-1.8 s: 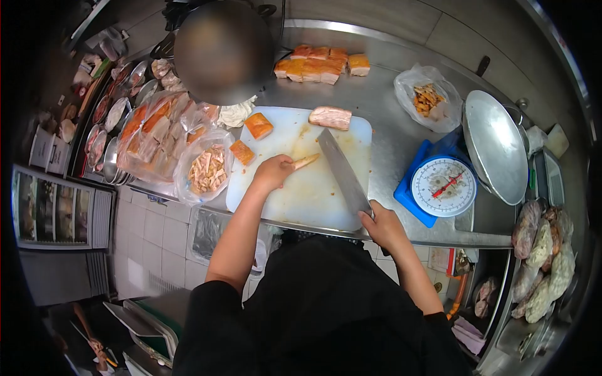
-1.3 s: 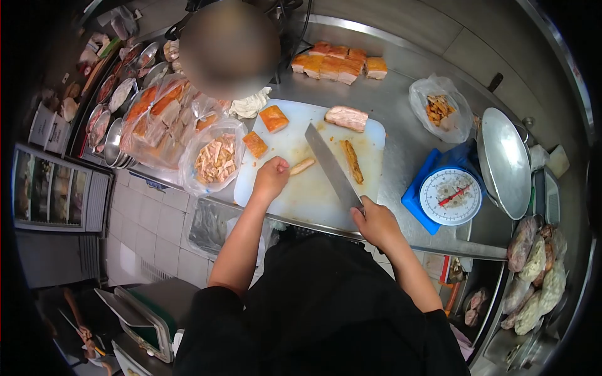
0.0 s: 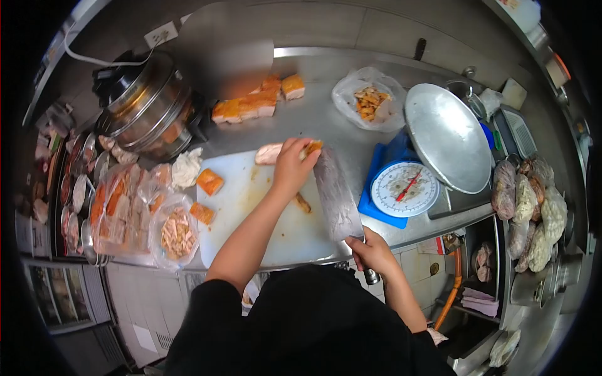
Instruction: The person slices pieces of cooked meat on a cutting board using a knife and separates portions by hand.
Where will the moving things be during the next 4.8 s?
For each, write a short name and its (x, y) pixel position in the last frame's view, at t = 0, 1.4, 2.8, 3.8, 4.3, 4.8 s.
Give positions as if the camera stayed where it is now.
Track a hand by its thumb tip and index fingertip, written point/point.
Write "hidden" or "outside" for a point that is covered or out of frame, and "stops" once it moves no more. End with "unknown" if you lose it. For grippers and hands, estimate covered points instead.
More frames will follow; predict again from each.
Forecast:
steel cleaver: (339, 204) (337, 227) (328, 232) (309, 220) (298, 218) (324, 222)
browned strip of pork: (302, 202) (292, 213) (283, 218) (279, 219) (275, 223) (281, 216)
left hand: (317, 150)/(310, 138) (287, 215)/(286, 211) (275, 222)/(272, 215) (277, 226)/(271, 219) (269, 232)/(264, 226) (267, 227)/(260, 220)
right hand: (347, 237)/(346, 236) (352, 255)/(354, 253) (346, 260)/(349, 257) (335, 243)/(342, 238) (329, 250)/(335, 244) (339, 253)/(343, 251)

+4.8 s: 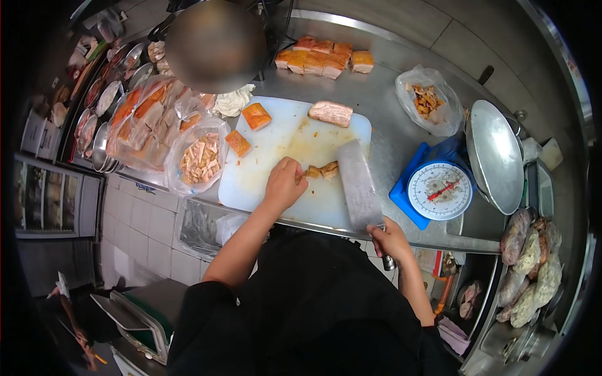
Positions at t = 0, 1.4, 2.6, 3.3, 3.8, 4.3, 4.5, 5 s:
steel cleaver: (361, 192) (326, 194) (389, 203) (371, 194) (364, 202) (361, 202) (358, 197) (354, 201)
browned strip of pork: (320, 172) (313, 157) hidden hidden hidden hidden hidden hidden
pale slab of cooked pork belly: (330, 114) (330, 114) hidden (327, 158) stops
left hand: (301, 178)/(298, 169) (321, 150)/(313, 135) (427, 73)/(417, 79) (318, 155)/(332, 145) (324, 167)/(320, 150) unknown
right hand: (367, 227)/(369, 227) (331, 220)/(332, 221) (391, 239)/(389, 239) (372, 235)/(371, 230) (376, 238)/(379, 241) (374, 237)/(380, 239) (372, 231)/(378, 233) (369, 230)/(374, 231)

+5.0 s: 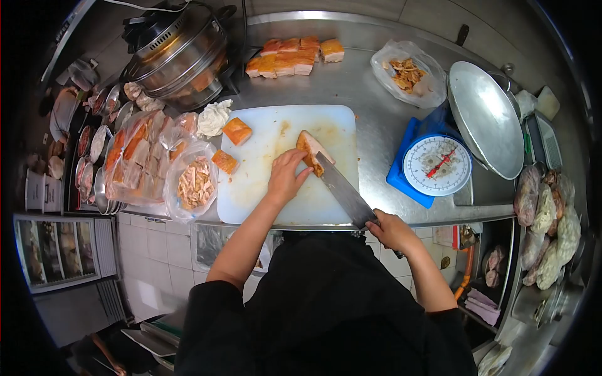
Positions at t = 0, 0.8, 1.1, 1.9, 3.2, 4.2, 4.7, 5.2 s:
steel cleaver: (347, 195) (367, 213) (363, 198) (331, 185) (324, 174) (314, 174) (300, 173) (312, 188)
flat slice of pork with browned side: hidden hidden hidden (303, 150) (276, 148) (271, 176) (271, 182) (272, 176)
left hand: (310, 167)/(304, 151) (323, 171)/(307, 152) (308, 168)/(305, 162) (303, 170)/(303, 164) (260, 152)/(263, 151) (254, 173)/(255, 179) (255, 189)/(254, 196) (261, 182)/(257, 180)
right hand: (367, 222)/(374, 221) (394, 240)/(396, 241) (382, 237)/(381, 233) (345, 213)/(349, 214) (341, 201)/(346, 203) (333, 207)/(345, 206) (324, 209)/(335, 210) (332, 217)/(341, 222)

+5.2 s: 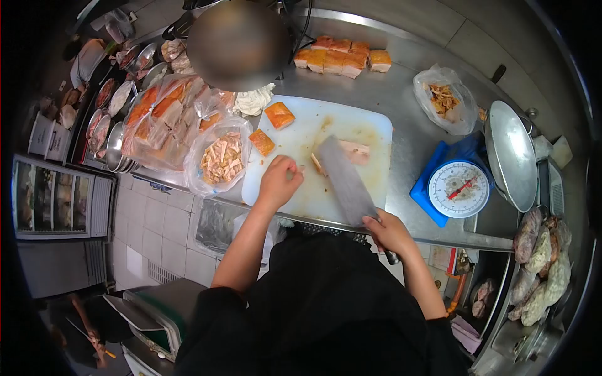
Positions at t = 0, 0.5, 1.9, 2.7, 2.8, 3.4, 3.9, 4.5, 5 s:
steel cleaver: (350, 186) (357, 203) (421, 198) (405, 193) (405, 193) (400, 198) (400, 200) (400, 201) (386, 191)
pale slab of cooked pork belly: (351, 151) (351, 151) (351, 151) (351, 151) (356, 152) (352, 162) (349, 166) (353, 165) (358, 169)
flat slice of pork with browned side: (309, 167) (328, 177) hidden hidden hidden hidden hidden hidden hidden
left hand: (298, 170)/(294, 168) (337, 182)/(335, 164) (452, 81)/(435, 65) (371, 143)/(377, 135) (363, 162)/(370, 151) (340, 162)/(338, 147) (335, 158)/(347, 145) (357, 165)/(346, 177) (355, 157)/(355, 151)
right hand: (365, 217)/(370, 224) (367, 227)/(371, 236) (430, 229)/(426, 233) (410, 226)/(410, 229) (410, 230)/(409, 229) (404, 240)/(399, 230) (404, 241)/(400, 233) (402, 242)/(399, 233) (397, 238)/(403, 230)

